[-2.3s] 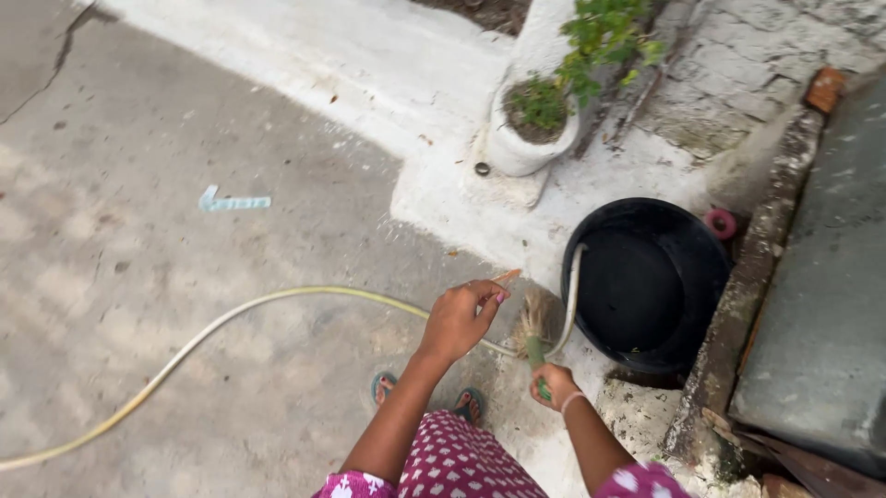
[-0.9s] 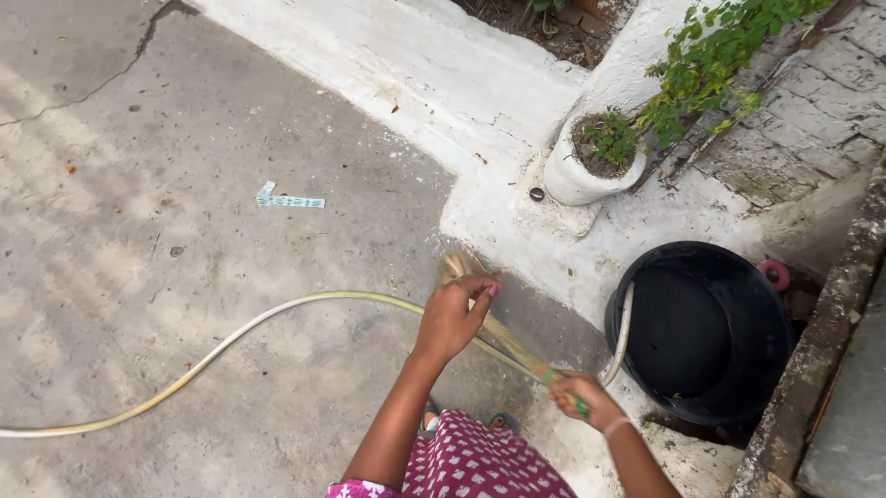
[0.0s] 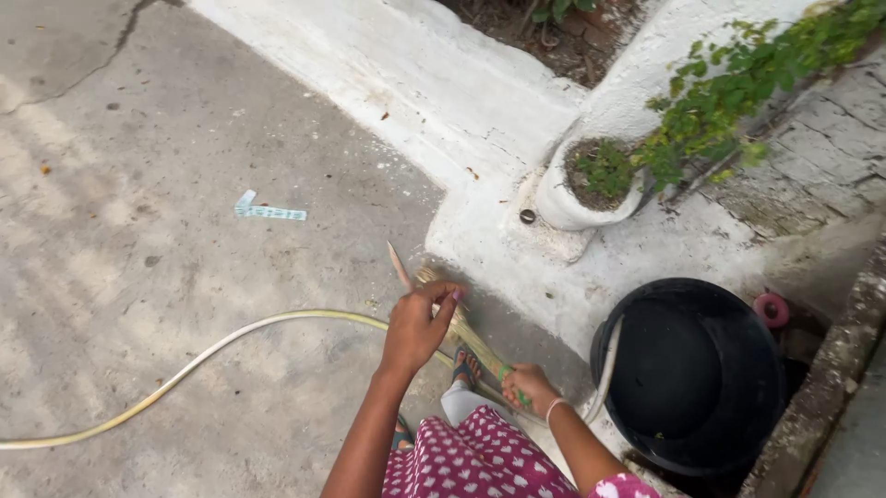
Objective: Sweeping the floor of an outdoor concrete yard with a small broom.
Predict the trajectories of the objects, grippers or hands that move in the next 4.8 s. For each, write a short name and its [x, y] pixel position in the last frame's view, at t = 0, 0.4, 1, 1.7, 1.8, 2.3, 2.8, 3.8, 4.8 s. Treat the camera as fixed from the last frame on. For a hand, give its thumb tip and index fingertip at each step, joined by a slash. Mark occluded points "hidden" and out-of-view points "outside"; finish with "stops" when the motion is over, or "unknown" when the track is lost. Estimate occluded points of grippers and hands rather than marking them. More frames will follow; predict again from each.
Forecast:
small straw broom with green handle: [471, 339] [568, 334] [516, 307] [484, 281] [436, 271] [446, 217] [448, 205] [450, 141] [388, 88]
dried split seed pod: [399, 266] [363, 247] stops
left hand: [455, 295]/[459, 288] [520, 251]/[524, 250] [487, 236]/[490, 234] [374, 176]/[382, 174] [362, 172]/[370, 170] [331, 146]/[341, 140] [362, 86]/[361, 119] [401, 13]/[401, 16] outside
right hand: [506, 381]/[501, 376] [587, 408]/[583, 399] [536, 348]/[537, 349] [479, 310]/[480, 313] [443, 307]/[444, 308] [488, 266]/[486, 259] [474, 237]/[474, 240] [490, 157]/[485, 157] [440, 85]/[436, 83]

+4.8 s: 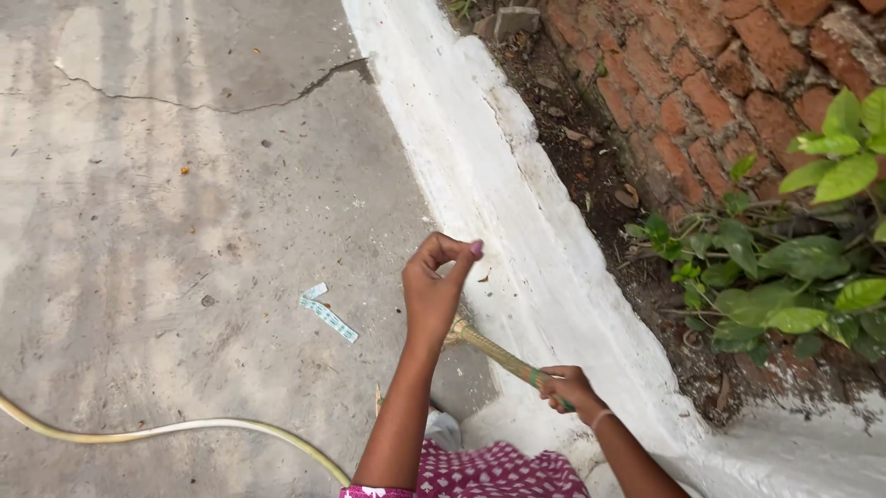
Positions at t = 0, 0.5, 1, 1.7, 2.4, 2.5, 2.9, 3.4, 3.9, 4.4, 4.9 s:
small straw broom with green handle: [489, 349] [538, 270] [483, 265] [479, 239] [461, 218] [444, 202] [464, 135] [406, 156] [447, 95] [377, 141] [429, 194]
left hand: [476, 245]/[471, 258] [398, 215]/[398, 216] [426, 186]/[424, 187] [430, 195]/[427, 195] [353, 116]/[352, 117] [335, 90]/[335, 92] [305, 55]/[308, 57] [279, 71]/[280, 74] [302, 49]/[303, 54] [324, 119]/[322, 124] [332, 152]/[328, 155]
right hand: [543, 392]/[541, 373] [567, 306]/[563, 303] [556, 284]/[547, 277] [536, 246]/[531, 251] [491, 228]/[490, 228] [485, 206]/[482, 207] [509, 153]/[505, 153] [455, 146]/[451, 149] [466, 96]/[467, 98] [416, 127]/[418, 129] [438, 138]/[448, 134]

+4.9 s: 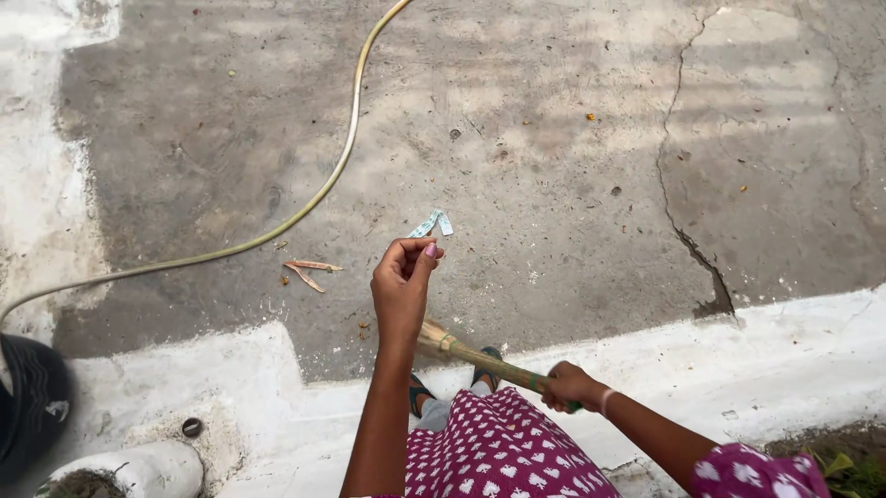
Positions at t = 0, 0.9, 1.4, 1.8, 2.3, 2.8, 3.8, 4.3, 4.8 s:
small straw broom with green handle: [473, 357] [424, 333] [399, 349] [406, 289] [324, 345] [364, 232] [314, 195] [245, 223] [393, 143]
light blue patterned wrapper strip: [428, 225] [428, 225] [428, 225] [432, 215] stops
dried split seed pod: [310, 270] [310, 270] [310, 270] [310, 270] [310, 270] [345, 186] [292, 127] [266, 58] [374, 58]
left hand: [430, 247]/[433, 243] [373, 283]/[376, 279] [244, 334]/[252, 326] [236, 319]/[244, 313] [177, 293]/[183, 289] [177, 198]/[185, 197] [101, 147]/[114, 148] [165, 128]/[176, 129] [224, 134]/[232, 138]
right hand: [538, 383]/[546, 397] [484, 376]/[482, 361] [442, 365]/[446, 369] [436, 343]/[441, 340] [362, 354]/[366, 354] [380, 272]/[382, 281] [328, 221]/[332, 225] [272, 234]/[275, 238] [404, 170]/[404, 176]

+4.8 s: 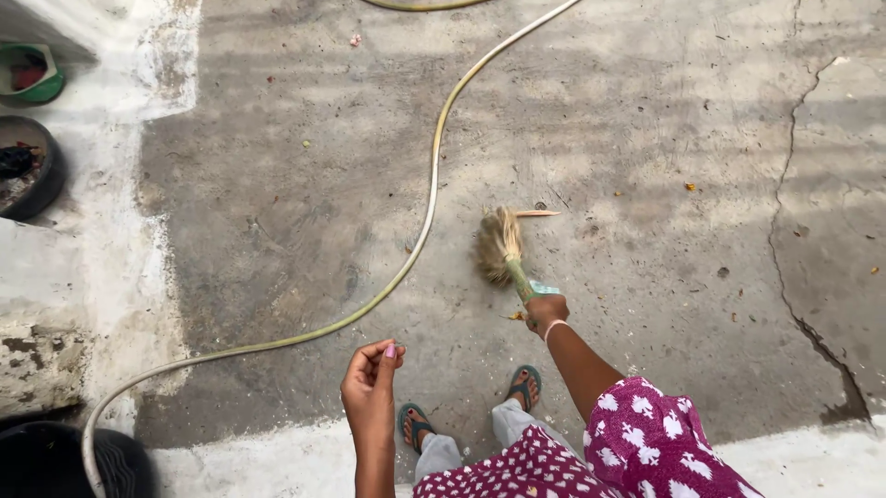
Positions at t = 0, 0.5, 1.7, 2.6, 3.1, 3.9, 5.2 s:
small straw broom with green handle: [515, 268] [475, 337] [328, 266] [319, 208] [355, 169] [291, 113] [214, 92]
dried split seed pod: [529, 213] [565, 214] stops
left hand: [388, 346]/[391, 342] [488, 282]/[489, 278] [339, 182]/[346, 182] [237, 124]/[246, 125] [225, 65]/[233, 69] outside outside
right hand: [529, 301]/[529, 307] [521, 361]/[517, 358] [403, 287]/[403, 287] [361, 228]/[369, 214] [389, 164]/[405, 168] [308, 112]/[313, 119] [244, 85]/[254, 86]

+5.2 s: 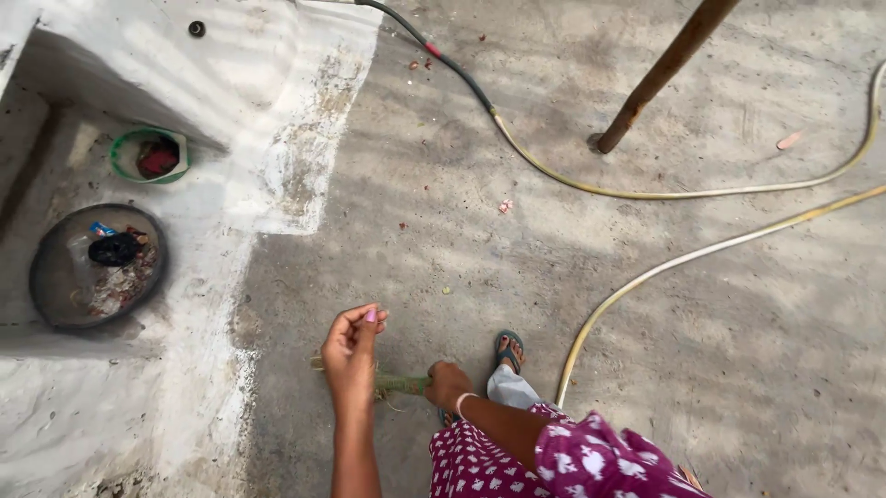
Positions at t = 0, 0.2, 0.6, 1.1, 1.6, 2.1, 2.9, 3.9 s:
small straw broom with green handle: [388, 383] [436, 314] [561, 250] [430, 300] [471, 267] [376, 226] [478, 181] [501, 148]
left hand: [372, 313]/[375, 307] [354, 303]/[358, 297] [425, 233]/[428, 231] [411, 215]/[416, 212] [326, 234]/[333, 232] [334, 211]/[342, 210] [350, 122]/[357, 127] [379, 26]/[385, 32]
right hand: [425, 388]/[432, 379] [464, 328]/[487, 333] [551, 265]/[554, 273] [458, 329]/[461, 324] [481, 293]/[484, 296] [392, 269]/[393, 278] [467, 200]/[469, 203] [502, 166]/[503, 168]

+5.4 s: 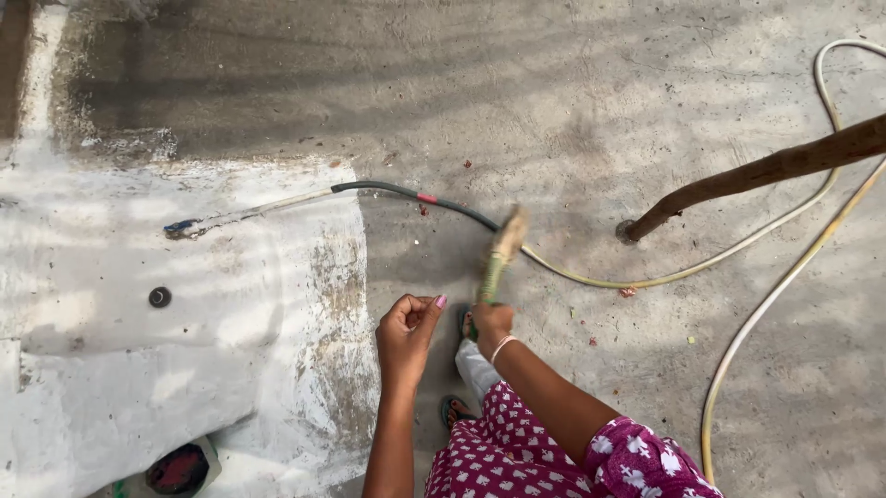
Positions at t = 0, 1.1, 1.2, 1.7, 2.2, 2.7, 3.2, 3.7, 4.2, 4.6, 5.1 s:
small straw broom with green handle: [497, 263] [421, 213] [388, 220] [494, 266] [476, 268] [598, 317] [642, 326] [721, 338] [707, 362] [781, 337] [802, 352]
left hand: [437, 300]/[434, 313] [405, 197]/[414, 208] [403, 195]/[410, 207] [388, 197]/[392, 215] [492, 214]/[485, 231] [612, 241]/[598, 258] [759, 285]/[741, 295] [818, 285]/[796, 288] [864, 256]/[847, 264] [852, 247]/[836, 254] outside
right hand: [475, 298]/[473, 308] [390, 272]/[394, 282] [393, 268]/[376, 264] [509, 301]/[504, 305] [482, 296]/[480, 299] [616, 351]/[611, 349] [657, 377]/[654, 379] [716, 384]/[716, 392] [742, 400]/[752, 410] [767, 389]/[771, 388] [837, 384]/[852, 396]

